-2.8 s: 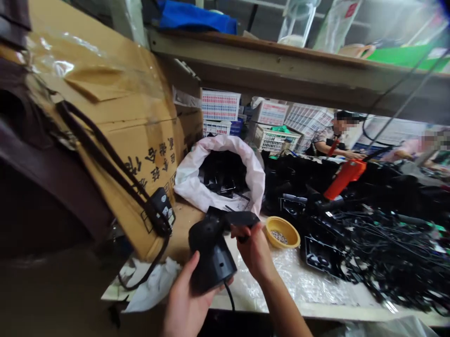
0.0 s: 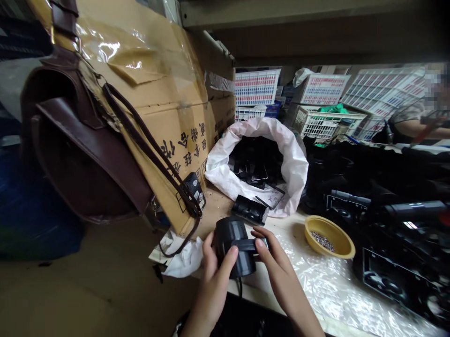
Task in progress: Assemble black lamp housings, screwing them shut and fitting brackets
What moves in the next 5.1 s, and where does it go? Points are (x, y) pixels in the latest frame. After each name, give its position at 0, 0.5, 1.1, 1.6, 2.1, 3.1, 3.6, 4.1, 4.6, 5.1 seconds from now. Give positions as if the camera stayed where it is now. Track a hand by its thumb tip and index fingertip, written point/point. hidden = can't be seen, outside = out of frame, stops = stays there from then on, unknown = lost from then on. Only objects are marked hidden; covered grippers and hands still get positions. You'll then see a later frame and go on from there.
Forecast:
red electric screwdriver: (410, 203) (410, 203) (410, 203) (410, 203) (410, 203) (410, 203) (410, 203) (410, 203) (429, 203) (351, 208)
black lamp bracket: (247, 246) (247, 242) (255, 243) (258, 244) hidden hidden hidden (259, 245) stops
left hand: (229, 245)/(216, 231) (241, 245)/(241, 237) (244, 248)/(245, 241) (247, 252)/(246, 241) (249, 255)/(245, 239) (246, 255)/(243, 246) (244, 251)/(241, 253) stops
right hand: (257, 237)/(251, 229) (259, 232)/(251, 230) (314, 235)/(310, 234) (267, 237)/(272, 246) (253, 246)/(252, 256) (244, 245)/(252, 243) (248, 242)/(260, 226) unknown

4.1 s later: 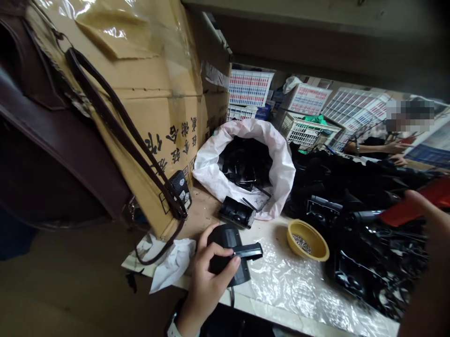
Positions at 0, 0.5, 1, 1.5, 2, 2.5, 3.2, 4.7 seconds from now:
black lamp housing: (228, 254) (229, 253) (228, 254) (226, 253) (226, 253) (227, 252) (227, 257) (239, 259)
red electric screwdriver: (418, 205) (401, 217) (341, 222) (325, 223) (315, 220) (309, 211) (316, 215) outside
black lamp bracket: (247, 252) (248, 250) (246, 250) (243, 250) (242, 249) (241, 249) (249, 260) (232, 260)
left hand: (232, 255)/(230, 258) (231, 254)/(230, 257) (231, 255)/(230, 257) (231, 255)/(230, 257) (235, 256)/(235, 250) (234, 256)/(235, 249) (234, 256)/(236, 247) (237, 258)/(242, 252)

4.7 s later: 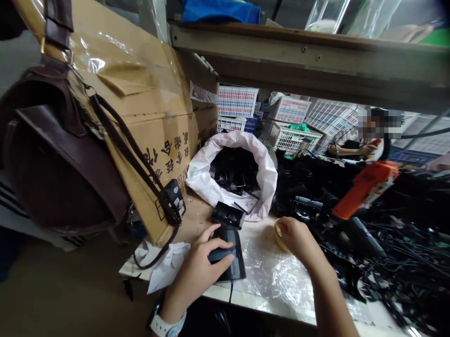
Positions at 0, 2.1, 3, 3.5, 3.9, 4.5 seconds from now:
right hand: (276, 228)/(273, 231) (239, 198)/(239, 199) (228, 201)/(231, 199) (234, 215)/(238, 218) (235, 253)/(238, 253) (234, 249)/(238, 251)

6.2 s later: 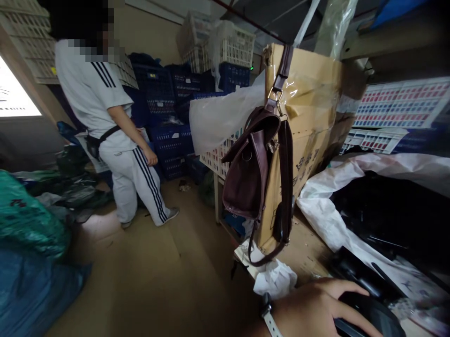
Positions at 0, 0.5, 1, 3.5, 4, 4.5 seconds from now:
black lamp housing: (367, 317) (379, 335) (376, 333) (372, 330) (377, 331) outside
black lamp bracket: (349, 329) (362, 325) (362, 326) (357, 322) (361, 320) (374, 328)
left hand: outside/(420, 336) outside outside outside/(394, 336) outside/(384, 315) outside/(384, 321)

